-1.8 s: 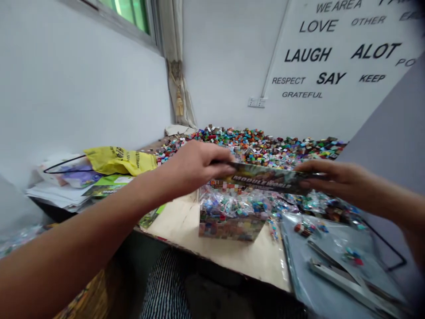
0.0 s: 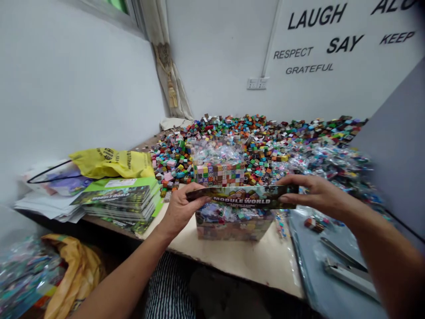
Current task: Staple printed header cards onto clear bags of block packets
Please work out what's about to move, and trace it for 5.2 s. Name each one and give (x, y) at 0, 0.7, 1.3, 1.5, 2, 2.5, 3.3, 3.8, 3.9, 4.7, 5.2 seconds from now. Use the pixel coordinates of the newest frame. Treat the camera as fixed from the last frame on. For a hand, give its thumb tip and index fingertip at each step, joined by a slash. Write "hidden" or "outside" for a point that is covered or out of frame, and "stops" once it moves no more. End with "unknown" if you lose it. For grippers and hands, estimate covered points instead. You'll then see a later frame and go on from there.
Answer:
green Module World header card: (242, 197) (238, 194) (236, 191) (232, 192) (236, 191) (230, 192) (236, 191) (235, 189) (237, 188) (231, 187) (233, 189)
gray plier stapler: (349, 269) (349, 269) (349, 269) (349, 269) (349, 269) (349, 269) (349, 269) (349, 269) (349, 269) (364, 272) outside
left hand: (212, 199)/(210, 194) (218, 192)/(219, 195) (221, 194)/(224, 194) (202, 194)/(207, 195) (199, 192)/(201, 195) (196, 195)/(201, 192) (221, 190)/(227, 193) (234, 193)/(239, 192) (249, 193)/(250, 191) (251, 190)/(247, 190) (250, 189)/(247, 191)
right hand: (275, 199)/(271, 191) (258, 196)/(252, 194) (243, 191)/(235, 190) (253, 197)/(244, 193) (268, 199)/(264, 196) (262, 198)/(257, 195) (271, 198)/(268, 198) (269, 196)/(263, 197) (265, 195)/(260, 197) (379, 295)/(352, 261) outside/(382, 131)

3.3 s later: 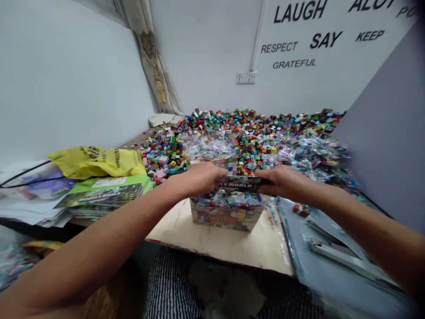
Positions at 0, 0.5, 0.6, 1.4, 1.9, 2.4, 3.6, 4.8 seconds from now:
green Module World header card: (229, 183) (228, 182) (230, 181) (223, 181) (226, 182) (221, 180) (216, 183) (218, 183)
clear bag of blocks and packets: (226, 210) (224, 211) (227, 211) (230, 209) (230, 210) (227, 210) (230, 209) (217, 209)
gray plier stapler: (344, 255) (344, 255) (344, 255) (344, 248) outside (299, 133) (275, 150) (259, 181)
left hand: (214, 184)/(220, 186) (227, 185)/(231, 185) (241, 185)/(242, 183) (243, 182)/(239, 183) (242, 181)/(239, 183) (241, 180)/(242, 182) (242, 183)/(241, 183) (207, 184)/(211, 186)
right hand: (262, 189)/(259, 189) (260, 187)/(254, 189) (257, 186)/(251, 188) (354, 267)/(332, 241) (396, 122)/(356, 121) (286, 143)/(281, 142) (261, 153)/(266, 160) (244, 180)/(251, 177)

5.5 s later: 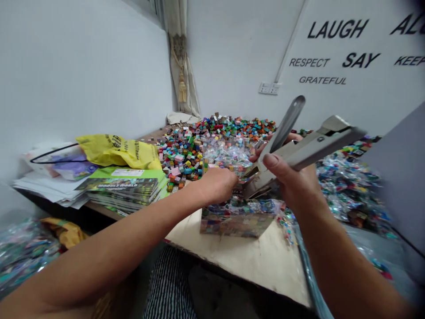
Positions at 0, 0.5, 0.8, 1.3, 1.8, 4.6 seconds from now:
green Module World header card: (239, 190) (239, 190) (238, 191) (248, 193) (241, 193) (235, 191)
clear bag of blocks and packets: (238, 219) (235, 221) (235, 221) (234, 219) (238, 223) (221, 222)
gray plier stapler: (292, 152) (256, 168) (255, 168) (252, 162) (262, 168) (206, 170)
left hand: (229, 191)/(230, 192) (230, 189)/(240, 183) (229, 190)/(232, 191) (229, 191)/(231, 190) (231, 193)/(234, 194) (199, 197)/(206, 193)
right hand: (264, 159)/(270, 147) (236, 162)/(245, 153) (241, 156)/(247, 150) (235, 149)/(244, 149) (253, 154)/(259, 149) (193, 154)/(203, 136)

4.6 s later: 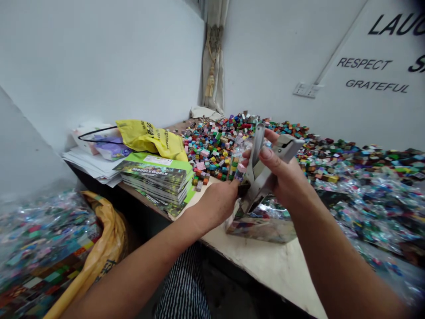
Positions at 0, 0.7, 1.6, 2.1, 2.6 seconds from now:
green Module World header card: (279, 195) (281, 192) (289, 195) (271, 194) (292, 195)
clear bag of blocks and packets: (260, 225) (257, 222) (256, 224) (263, 223) (283, 223)
gray plier stapler: (264, 168) (263, 165) (268, 164) (340, 244) (405, 316)
left hand: (236, 195)/(242, 192) (233, 193)/(241, 189) (256, 207)/(248, 186) (244, 193)/(246, 192) (252, 195)/(246, 187)
right hand: (260, 150)/(260, 131) (252, 147)/(252, 141) (253, 146)/(261, 149) unknown

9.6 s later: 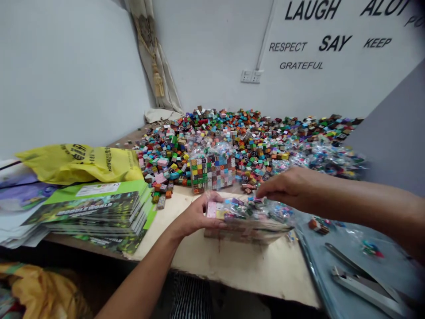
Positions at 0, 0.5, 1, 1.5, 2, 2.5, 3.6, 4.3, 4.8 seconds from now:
clear bag of blocks and packets: (247, 220) (239, 222) (241, 217) (246, 213) (248, 206) (247, 208) (253, 221) (251, 223) (255, 222)
left hand: (225, 229)/(221, 205) (226, 231)/(226, 200) (228, 222)/(227, 203) (229, 225)/(230, 204) (234, 223)/(235, 195) (235, 217)/(236, 202) (235, 219)/(235, 200) (239, 214)/(236, 201) (239, 218)/(238, 206)
right hand: (269, 195)/(254, 201) (245, 197)/(242, 204) (242, 192)/(232, 191) (272, 197)/(267, 207) (258, 198)/(239, 190) (273, 209)/(250, 203) (246, 192)/(237, 193) (288, 235)/(260, 218) (283, 195)/(278, 198)

